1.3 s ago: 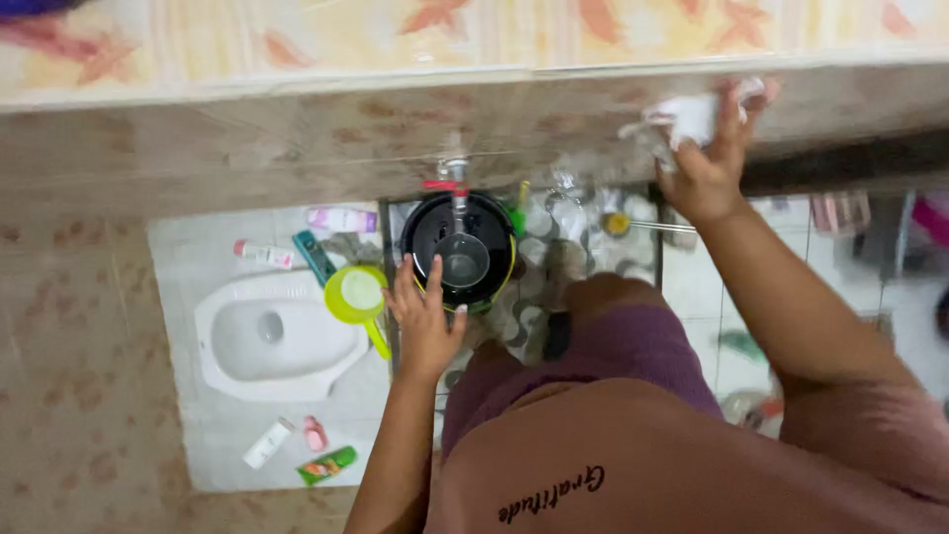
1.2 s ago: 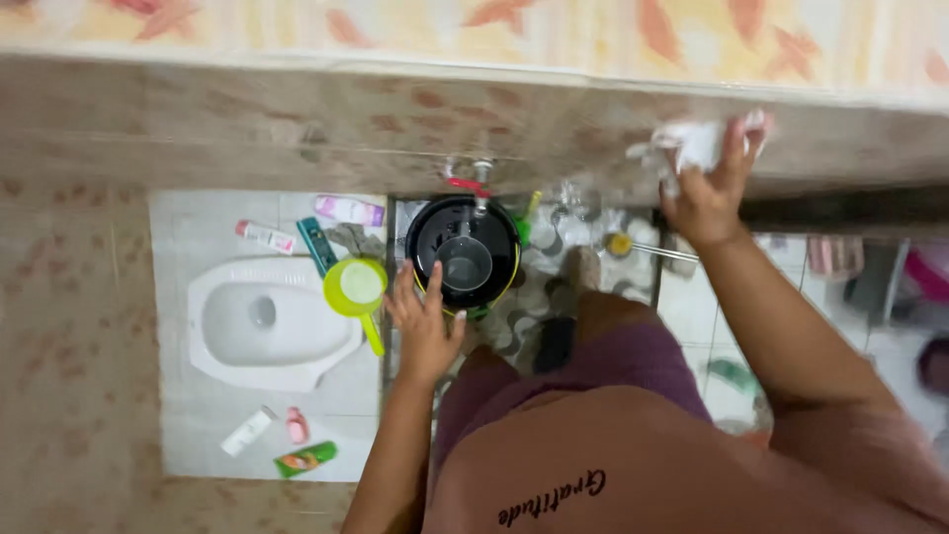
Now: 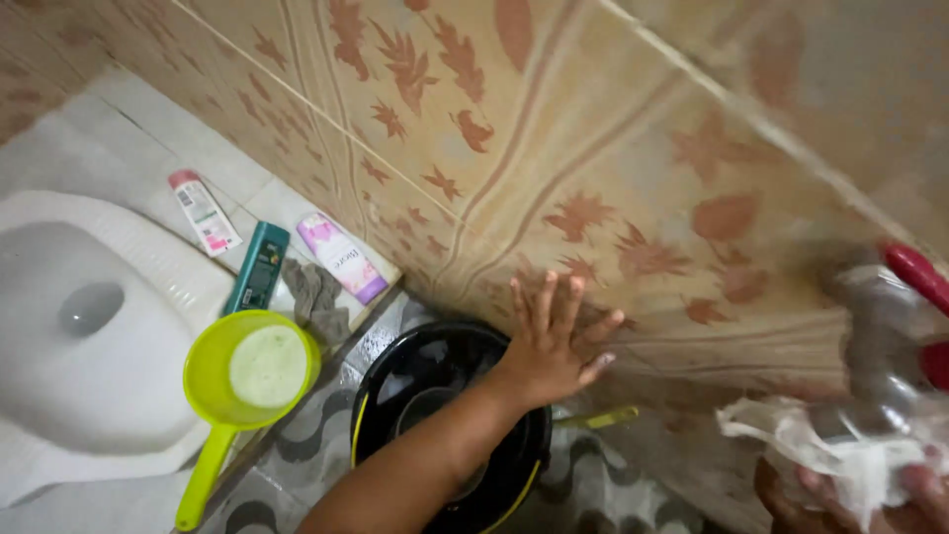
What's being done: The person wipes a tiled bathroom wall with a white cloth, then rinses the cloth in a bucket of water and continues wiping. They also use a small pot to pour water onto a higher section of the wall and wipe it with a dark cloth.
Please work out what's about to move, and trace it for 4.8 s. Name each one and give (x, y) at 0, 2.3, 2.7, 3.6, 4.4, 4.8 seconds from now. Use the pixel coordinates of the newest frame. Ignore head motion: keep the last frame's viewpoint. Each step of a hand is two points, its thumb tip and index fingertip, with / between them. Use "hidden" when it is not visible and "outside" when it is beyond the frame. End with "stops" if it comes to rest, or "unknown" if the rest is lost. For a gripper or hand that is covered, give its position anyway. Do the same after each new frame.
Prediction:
white cloth: (845, 457) outside outside (946, 522) outside outside
left hand: (610, 353)/(618, 311) (801, 533)/(883, 475) outside outside outside (856, 475)/outside
right hand: (778, 452)/(835, 469) outside outside outside/(918, 529) outside outside

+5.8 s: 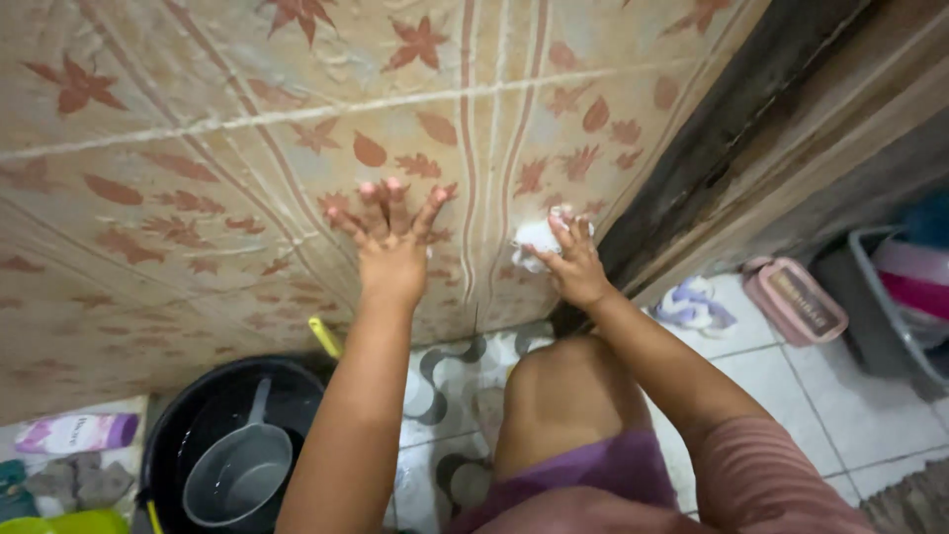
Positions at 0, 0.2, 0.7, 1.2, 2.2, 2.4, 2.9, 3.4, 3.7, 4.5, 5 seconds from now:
white cloth: (543, 240) (623, 64) (528, 136) (479, 218) (393, 217) (377, 263) (365, 266) (302, 256) (291, 154) (404, 197) (336, 122)
left hand: (436, 230)/(443, 189) (435, 232)/(449, 188) (436, 234)/(444, 191) (404, 272)/(423, 195) (316, 403)/(294, 352) (302, 415)/(276, 363) (297, 424)/(274, 371) (297, 423)/(271, 371) (298, 425)/(270, 373) (320, 414)/(307, 360) (319, 407)/(299, 354)
right hand: (548, 260)/(524, 245) (589, 122)/(600, 81) (528, 171)/(503, 159) (497, 251)/(467, 247) (403, 275)/(365, 244) (399, 289)/(368, 282) (393, 297)/(365, 300) (319, 289)/(274, 278) (296, 188)/(255, 172) (414, 230)/(380, 214) (344, 170)/(322, 113)

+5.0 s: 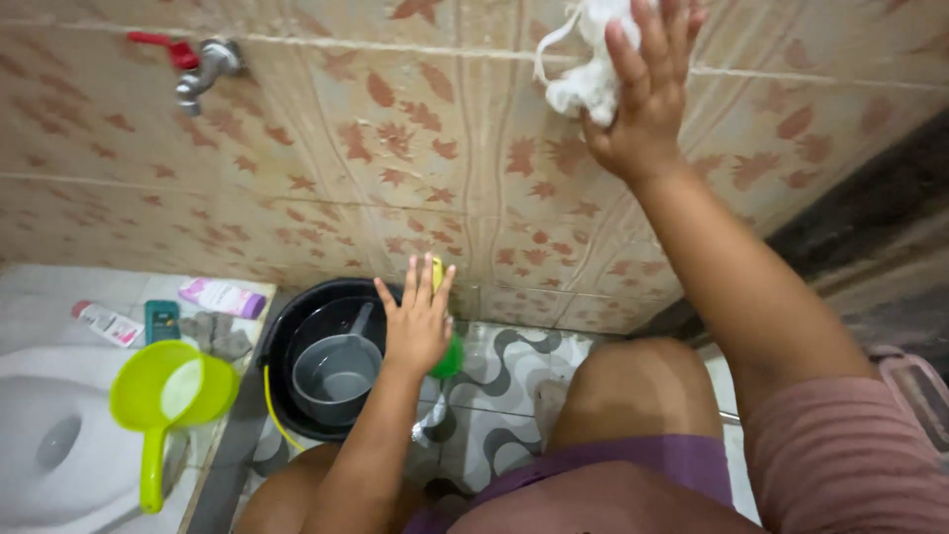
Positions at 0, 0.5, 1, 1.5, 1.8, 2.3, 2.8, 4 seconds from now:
white cloth: (601, 62) (499, 84) (486, 114) (533, 191) (614, 88) (776, 65) (863, 101) (491, 17)
left hand: (447, 321)/(451, 267) (415, 242)/(407, 178) (419, 215)/(412, 157) (421, 215)/(409, 159) (405, 216)/(392, 153) (525, 197)/(558, 134) (517, 187)/(564, 155) (397, 310)/(395, 247)
right hand: (577, 109)/(603, 49) (500, 132)/(478, 82) (493, 138)/(447, 116) (554, 220)/(510, 204) (599, 137)/(593, 93) (751, 112)/(782, 44) (806, 135)/(885, 87) (498, 58)/outside

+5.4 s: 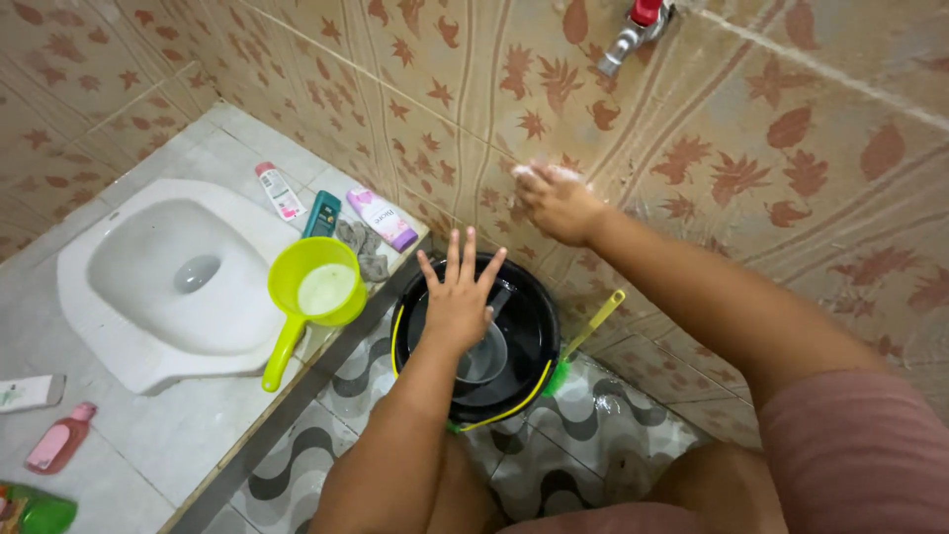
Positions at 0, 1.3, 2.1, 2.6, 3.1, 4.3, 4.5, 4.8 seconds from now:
white cloth: (546, 178) (538, 43) (598, 252) (651, 235) (810, 225) (830, 302) (896, 315) (946, 346)
left hand: (489, 312)/(503, 250) (484, 311)/(496, 250) (495, 328)/(511, 266) (513, 339)/(538, 283) (522, 350)/(549, 294) (563, 357)/(597, 303) (632, 359)/(678, 303) (741, 339)/(811, 288)
right hand: (533, 209)/(516, 186) (541, 82)/(521, 40) (609, 283)/(581, 260) (663, 274)/(648, 249) (784, 262)/(785, 241) (803, 325)/(852, 305) (849, 329)/(921, 311) (886, 359)/outside

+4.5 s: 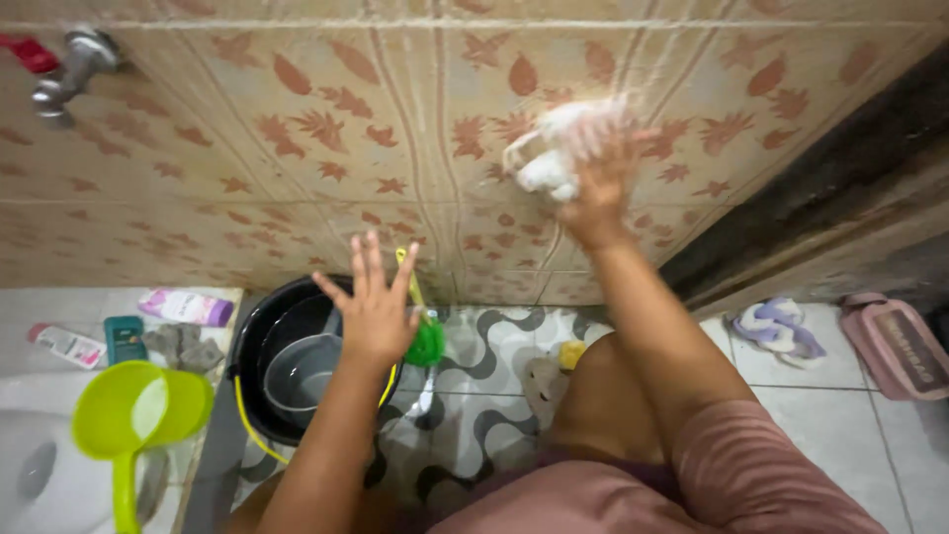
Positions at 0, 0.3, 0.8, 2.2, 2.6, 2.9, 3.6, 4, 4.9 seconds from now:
white cloth: (566, 145) (621, 142) (695, 129) (632, 163) (551, 183) (611, 26) (457, 116) (384, 159) (299, 210)
left hand: (421, 312)/(415, 246) (494, 235)/(501, 164) (491, 218)/(489, 163) (486, 215)/(493, 172) (478, 234)/(496, 177) (439, 343)/(416, 282) (387, 384)/(362, 332) (392, 379)/(370, 326) (373, 371)/(341, 321)
right hand: (550, 177)/(574, 132) (596, 180)/(629, 132) (650, 156)/(715, 119) (616, 189)/(642, 153) (556, 211)/(549, 173) (579, 96)/(577, 43) unknown

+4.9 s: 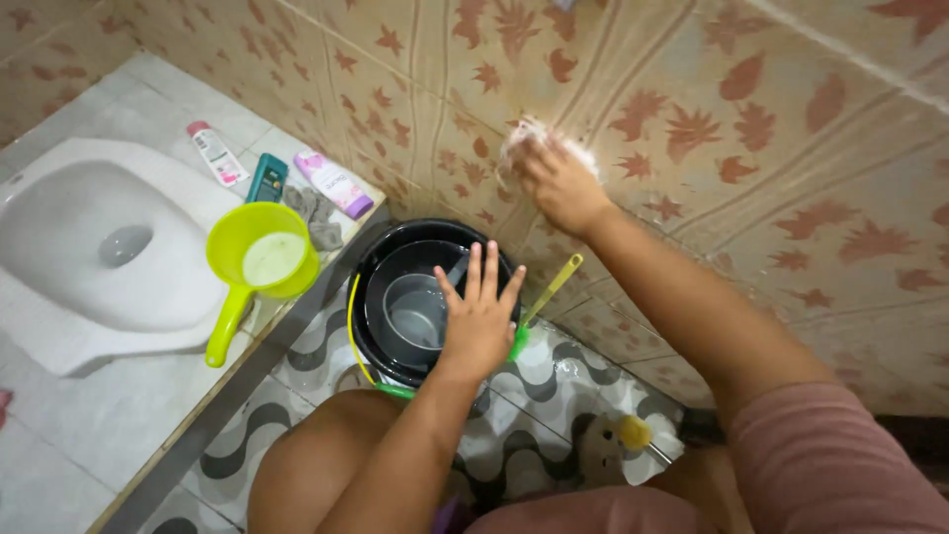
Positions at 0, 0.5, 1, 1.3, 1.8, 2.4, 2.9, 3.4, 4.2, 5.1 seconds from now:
white cloth: (540, 151) (460, 69) (485, 124) (498, 152) (574, 228) (648, 282) (737, 284) (728, 335) (718, 393) (798, 391)
left hand: (511, 329)/(520, 269) (476, 317)/(489, 267) (469, 314)/(484, 268) (477, 321)/(494, 274) (489, 336)/(497, 280) (511, 343)/(524, 288) (517, 354)/(536, 300) (547, 371)/(570, 317) (644, 427)/(675, 374) (622, 437)/(647, 383)
right hand: (533, 186)/(515, 165) (457, 115)/(442, 89) (493, 38)/(491, 41) (494, 191)/(479, 177) (577, 259)/(559, 238) (652, 308)/(636, 289) (734, 314)/(729, 304) unknown

